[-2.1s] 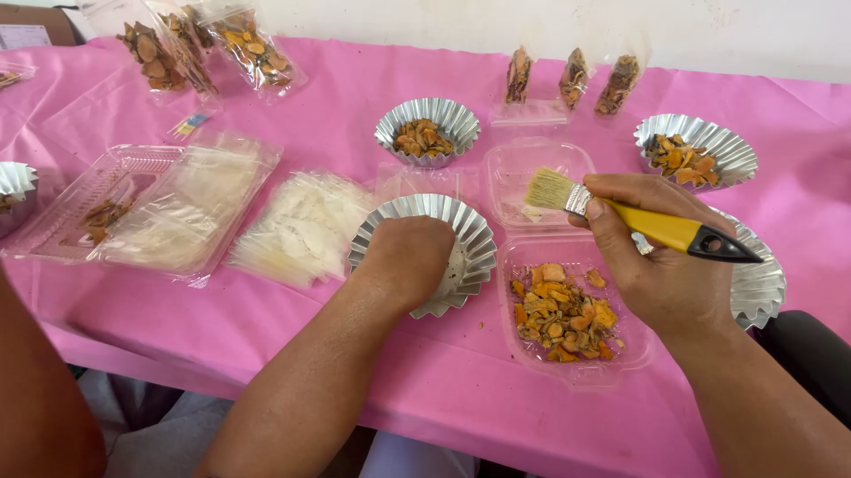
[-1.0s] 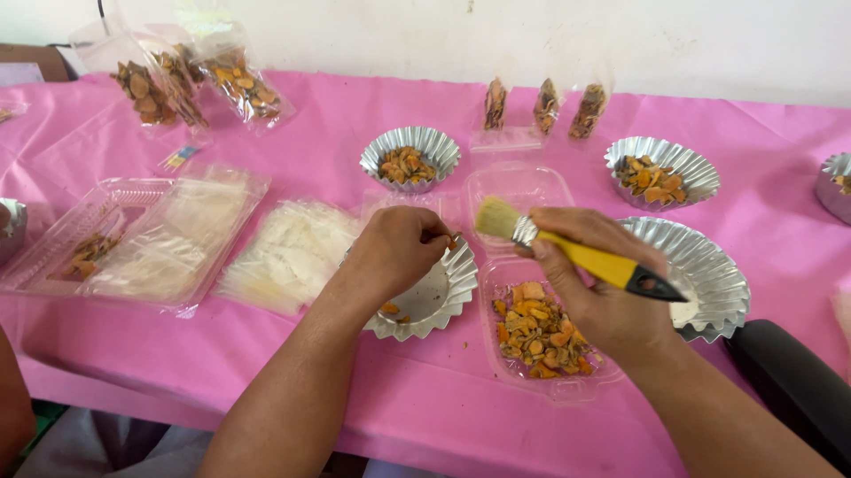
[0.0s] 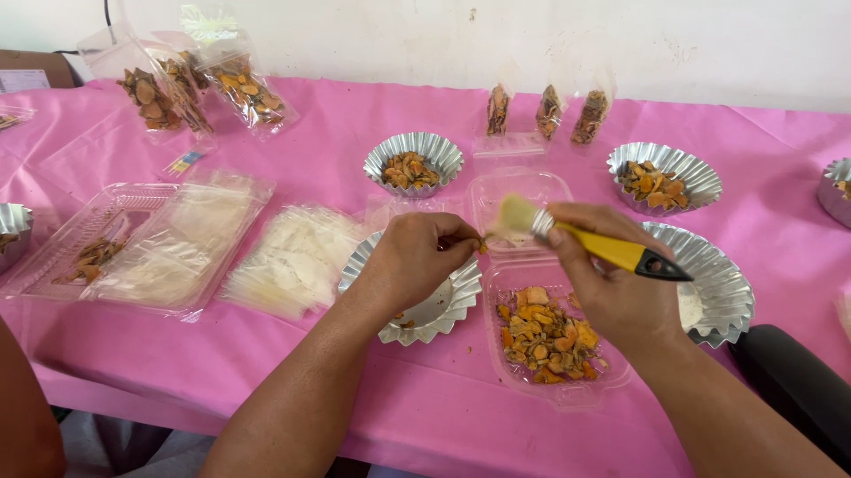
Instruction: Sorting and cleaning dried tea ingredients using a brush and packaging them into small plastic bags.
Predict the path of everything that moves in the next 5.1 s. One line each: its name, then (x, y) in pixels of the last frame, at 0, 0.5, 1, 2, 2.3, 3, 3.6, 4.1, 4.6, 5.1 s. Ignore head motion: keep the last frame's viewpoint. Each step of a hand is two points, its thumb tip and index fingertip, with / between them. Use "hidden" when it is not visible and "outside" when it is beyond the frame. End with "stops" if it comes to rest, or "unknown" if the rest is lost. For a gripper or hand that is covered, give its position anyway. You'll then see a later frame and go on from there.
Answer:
yellow-handled brush: (594, 243) (656, 211) (658, 209) (660, 213) (651, 213) (651, 216) (556, 262) (575, 258) (587, 253) (611, 227)
small dried orange slice: (398, 316) hidden hidden hidden hidden hidden (459, 223) (462, 215) (472, 218) (477, 218)
left hand: (473, 246)/(477, 242) (482, 247)/(492, 249) (470, 272)/(489, 266) (394, 308)/(412, 305) (382, 308)/(405, 268) (395, 278)/(405, 280) (457, 230)/(455, 205) (465, 221)/(455, 196) (464, 226)/(461, 196) (474, 219)/(468, 190)
right hand: (556, 237)/(548, 219) (622, 193)/(607, 193) (626, 191)/(616, 186) (620, 196)/(614, 192) (617, 197)/(611, 199) (612, 199)/(599, 196) (523, 268)/(506, 243) (536, 265)/(518, 241) (546, 259)/(532, 233) (569, 225)/(556, 215)

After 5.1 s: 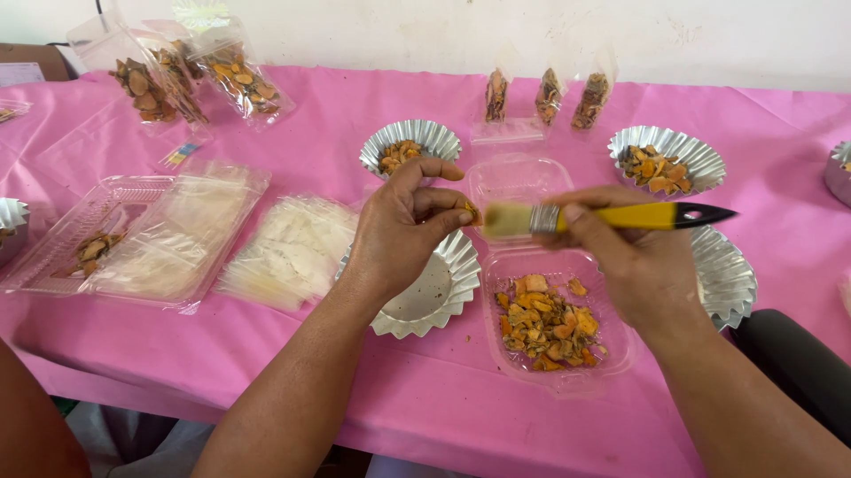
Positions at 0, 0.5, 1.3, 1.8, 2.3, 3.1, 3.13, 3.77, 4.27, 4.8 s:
yellow-handled brush: (608, 218) (661, 192) (657, 191) (601, 214) (690, 349) (754, 291) (740, 294) (778, 287) (732, 279) (732, 279)
fluted metal tin: (412, 280) (412, 280) (412, 280) (406, 293) (505, 278) (662, 248) (665, 249) (661, 252) (665, 239) (677, 113)
stack of fluted metal tins: (685, 274) (685, 274) (685, 274) (685, 274) (685, 274) (685, 274) (685, 274) (685, 274) (663, 275) (666, 193)
small dried orange slice: (469, 210) (539, 284) hidden hidden hidden hidden hidden hidden hidden hidden
left hand: (468, 211)/(462, 180) (525, 281)/(535, 272) (440, 318)/(458, 312) (379, 357)/(383, 354) (460, 348)/(481, 360) (652, 306)/(664, 258) (634, 298)/(645, 256) (450, 349)/(437, 350) (414, 373)/(418, 358) (368, 365)/(403, 341)
right hand: (564, 216)/(551, 206) (612, 179)/(599, 182) (611, 178)/(602, 173) (559, 213)/(554, 195) (648, 340)/(646, 294) (764, 316)/(732, 281) (764, 313)/(731, 280) (789, 250)/(767, 231) (711, 231)/(721, 220) (745, 132)/(740, 122)

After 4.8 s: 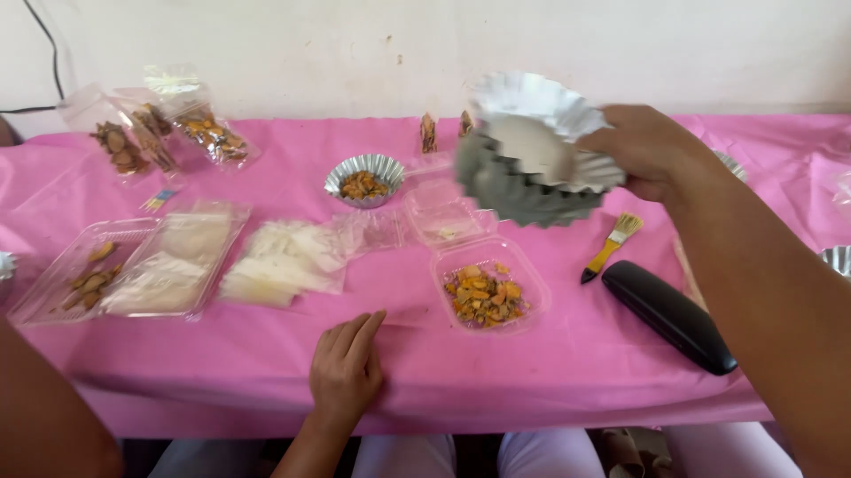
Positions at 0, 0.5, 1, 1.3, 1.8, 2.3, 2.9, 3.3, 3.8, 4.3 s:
fluted metal tin: (543, 135) outside hidden hidden hidden hidden hidden hidden hidden hidden
small clear zip bag: (429, 163) (429, 163) (429, 163) (429, 163) (460, 167) (471, 162) (463, 172) (484, 129) (469, 154) (450, 161)
left hand: (356, 336)/(381, 312) (375, 344)/(378, 318) outside/(10, 293) (395, 316)/(388, 292) (447, 271)/(436, 253) (429, 228)/(426, 232) (431, 228)/(419, 231) (475, 196)/(435, 147) (446, 176)/(446, 161) (473, 197)/(430, 121)
right hand: (579, 143)/(576, 138) outside/(83, 400) (375, 341)/(379, 308) (252, 267)/(250, 260) (471, 189)/(485, 175) (494, 182)/(499, 164) (481, 185)/(484, 169) (505, 156)/(511, 149) (497, 148)/(489, 155) (464, 174)/(464, 171)

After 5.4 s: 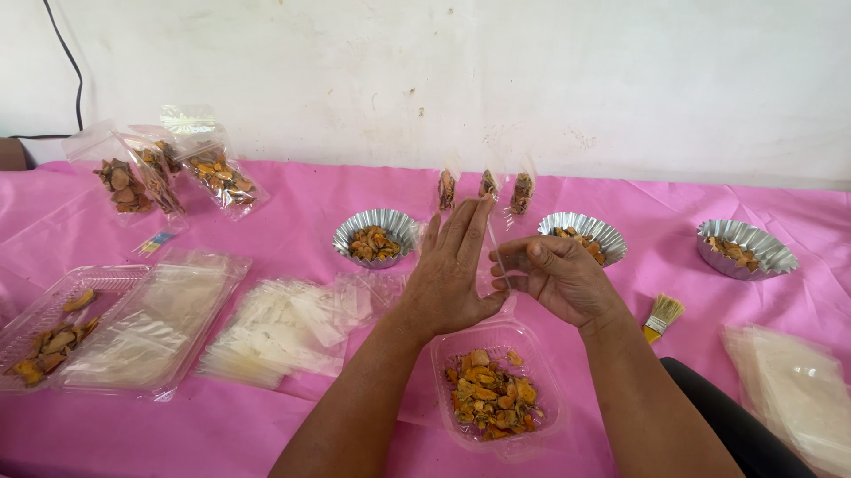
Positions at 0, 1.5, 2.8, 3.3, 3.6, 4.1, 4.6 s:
small clear zip bag: (487, 250) (491, 255) (491, 265) (448, 280) (443, 275) (502, 245) (478, 245)
left hand: (500, 293)/(490, 198) (501, 296)/(485, 196) (487, 284)/(498, 212) (474, 277)/(491, 215) (475, 285)/(490, 218) (474, 291)/(477, 198) (453, 288)/(445, 196)
right hand: (528, 246)/(501, 247) (505, 249)/(513, 230) (515, 254)/(511, 222) (486, 272)/(491, 250) (500, 258)/(503, 247) (516, 243)/(523, 240) (522, 241)/(525, 241)

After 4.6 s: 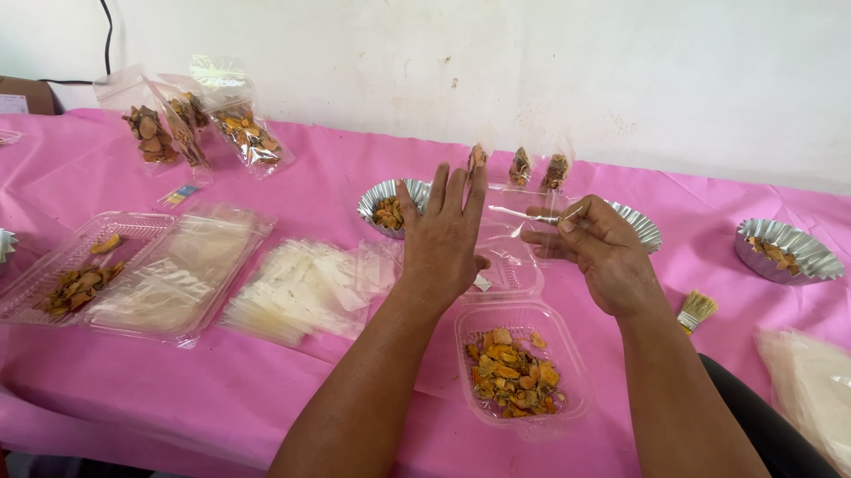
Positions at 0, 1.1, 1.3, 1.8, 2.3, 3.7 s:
small clear zip bag: (512, 223) (468, 242) (468, 247) (469, 240) (474, 236) (484, 195)
handful of dried orange slices: hidden (499, 351) (494, 350) (543, 239) (517, 205) hidden
left hand: (479, 266)/(482, 168) (466, 294)/(482, 205) (473, 297)/(480, 207) (469, 289)/(478, 199) (496, 278)/(487, 187) (515, 232)/(477, 155)
right hand: (560, 222)/(563, 223) (507, 362)/(486, 345) (507, 358)/(492, 348) (548, 251)/(541, 236) (520, 208)/(524, 192) unknown

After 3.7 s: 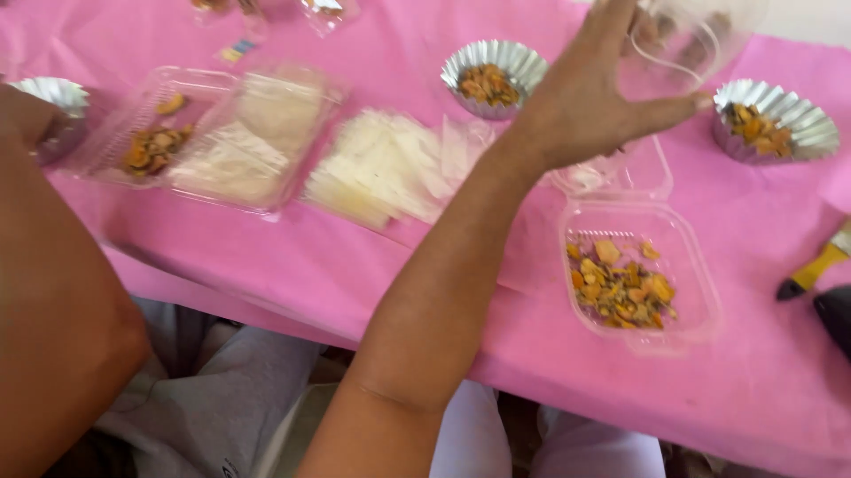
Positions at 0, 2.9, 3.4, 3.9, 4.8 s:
small clear zip bag: (665, 46) (660, 76) (656, 81) (653, 79) (624, 89)
left hand: (712, 104)/outside (668, 134)/(678, 4) (665, 143)/outside (656, 141)/(669, 8) (615, 139)/(650, 20)

